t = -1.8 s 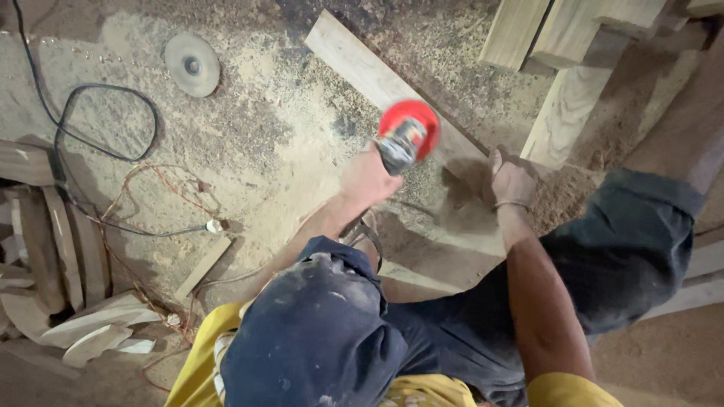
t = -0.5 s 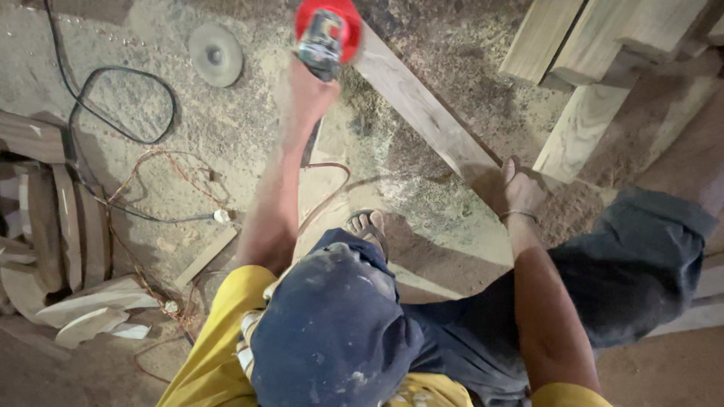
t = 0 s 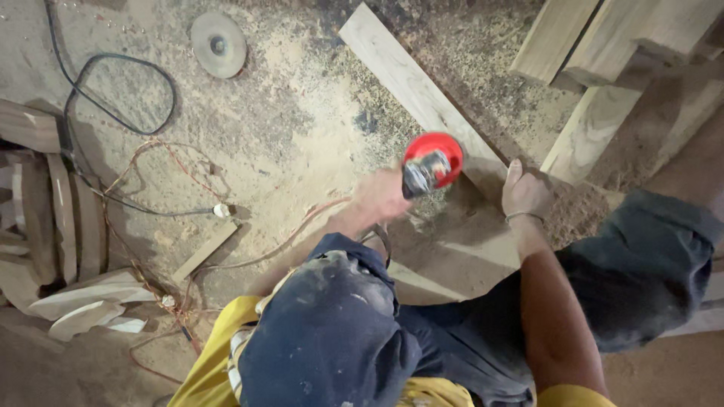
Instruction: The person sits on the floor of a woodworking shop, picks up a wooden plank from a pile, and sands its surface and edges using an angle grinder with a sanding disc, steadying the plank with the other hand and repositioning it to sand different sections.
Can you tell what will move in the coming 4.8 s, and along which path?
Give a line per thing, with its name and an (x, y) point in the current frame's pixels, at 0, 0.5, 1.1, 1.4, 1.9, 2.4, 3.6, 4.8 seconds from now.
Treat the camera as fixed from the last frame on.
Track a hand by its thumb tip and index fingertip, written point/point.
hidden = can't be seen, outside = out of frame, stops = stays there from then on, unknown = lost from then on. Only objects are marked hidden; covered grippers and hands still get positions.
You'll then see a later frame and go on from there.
angle grinder with red disc: (416, 179) (351, 120) (341, 84) (240, 81) (348, 120) (388, 139) (342, 97) (343, 73)
pale wooden plank: (430, 106) (434, 117) (441, 130) (428, 95) (437, 106) (435, 121) (431, 119) (437, 126)
left hand: (407, 197)/(391, 170) (360, 136)/(346, 121) (352, 108)/(334, 88) (262, 79)/(242, 65) (359, 142)/(342, 119) (392, 161)/(369, 138) (354, 122)/(344, 102) (355, 96)/(348, 84)
right hand: (515, 154)/(520, 174) (518, 156)/(521, 177) (507, 155)/(510, 172) (487, 180)/(500, 175) (466, 177)/(511, 144) (474, 196)/(514, 161) (479, 184)/(505, 171) (475, 191)/(506, 172)

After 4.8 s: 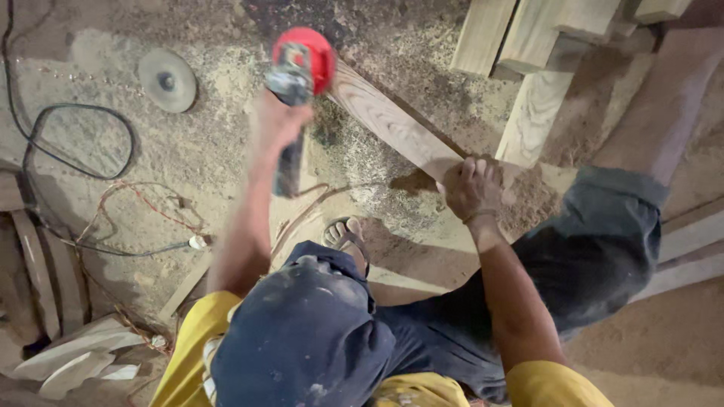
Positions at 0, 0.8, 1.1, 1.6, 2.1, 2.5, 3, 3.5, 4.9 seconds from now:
angle grinder with red disc: (291, 90) (314, 97) (319, 117) (328, 119) (352, 161) (290, 109) (318, 143) (231, 164) (309, 125)
pale wooden plank: (394, 128) (390, 122) (388, 124) (391, 119) (391, 118) (397, 120) (391, 115) (386, 101) (386, 135)
left hand: (306, 111)/(298, 100) (319, 121)/(306, 103) (331, 143)/(322, 131) (330, 147)/(319, 121) (355, 188)/(335, 166) (302, 132)/(292, 123) (322, 167)/(305, 146) (253, 167)/(243, 153) (313, 147)/(291, 125)
right hand: (440, 185)/(466, 162) (456, 178)/(467, 154) (453, 185)/(467, 159) (443, 177)/(462, 160) (432, 190)/(469, 157) (439, 180)/(469, 156) (434, 186)/(468, 148) (391, 106)/(410, 106) (439, 183)/(464, 157)

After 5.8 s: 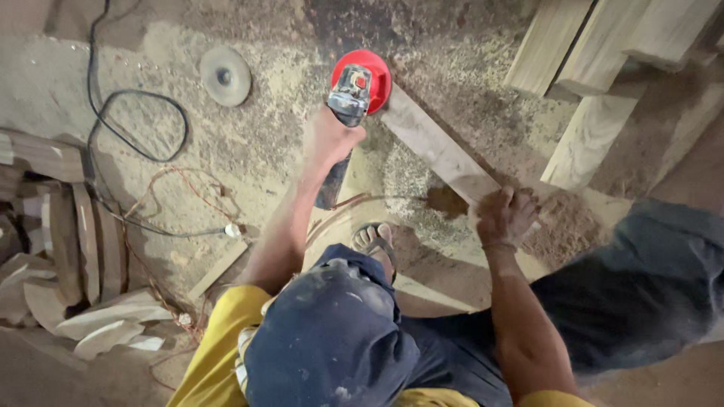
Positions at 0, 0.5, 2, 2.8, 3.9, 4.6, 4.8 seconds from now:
angle grinder with red disc: (346, 110) (346, 116) (348, 108) (342, 129) (399, 184) (430, 193) (396, 139)
left hand: (355, 129)/(346, 124) (352, 138)/(346, 129) (355, 133)/(340, 111) (352, 152)/(345, 141) (393, 205)/(380, 181) (412, 212)/(407, 177) (391, 166)/(380, 142)
right hand: (491, 198)/(507, 181) (487, 194)/(503, 186) (489, 196)/(507, 180) (467, 204)/(509, 179) (463, 195)/(514, 175) (488, 188)/(511, 173) (493, 188)/(507, 173)

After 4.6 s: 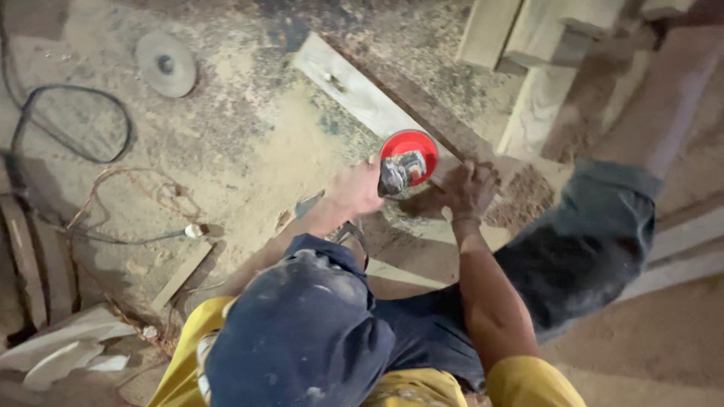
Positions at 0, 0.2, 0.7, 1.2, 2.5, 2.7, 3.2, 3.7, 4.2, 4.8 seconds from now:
angle grinder with red disc: (394, 176) (355, 124) (219, 92) (313, 113) (305, 80) (342, 105) (358, 109) (354, 114) (345, 135) (392, 150)
pale wooden plank: (389, 122) (397, 128) (386, 110) (408, 113) (403, 119) stops
left hand: (377, 197)/(369, 162) (352, 151)/(338, 128) (242, 81)/(241, 80) (327, 136)/(305, 121) (322, 104)/(290, 83) (346, 134)/(332, 121) (360, 134)/(343, 112) (358, 136)/(344, 107) (346, 148)/(331, 126) (388, 171)/(378, 144)
right hand: (449, 167)/(469, 151) (454, 167)/(466, 152) (444, 190)/(454, 165) (461, 157)/(471, 169) (467, 158)/(471, 155) (465, 156)/(465, 153) (473, 153)/(470, 150) (468, 151)/(470, 157) (470, 145)/(476, 169) (472, 146)/(473, 154)

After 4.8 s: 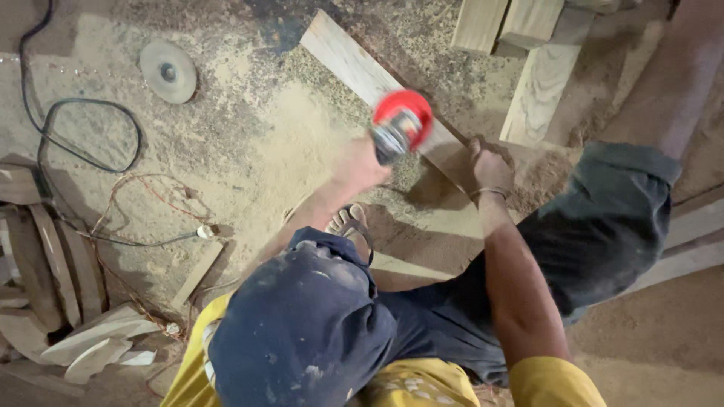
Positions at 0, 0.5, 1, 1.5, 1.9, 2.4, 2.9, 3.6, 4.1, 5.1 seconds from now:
angle grinder with red disc: (390, 141) (315, 68) (348, 111) (341, 118) (293, 89) (337, 121) (333, 118) (309, 86) (308, 98) (387, 144)
left hand: (387, 163)/(376, 136) (322, 98)/(297, 72) (346, 132)/(334, 107) (345, 142)/(331, 122) (310, 104)/(285, 86) (347, 136)/(329, 117) (336, 141)/(317, 115) (319, 110)/(300, 87) (328, 114)/(315, 96) (384, 162)/(372, 137)

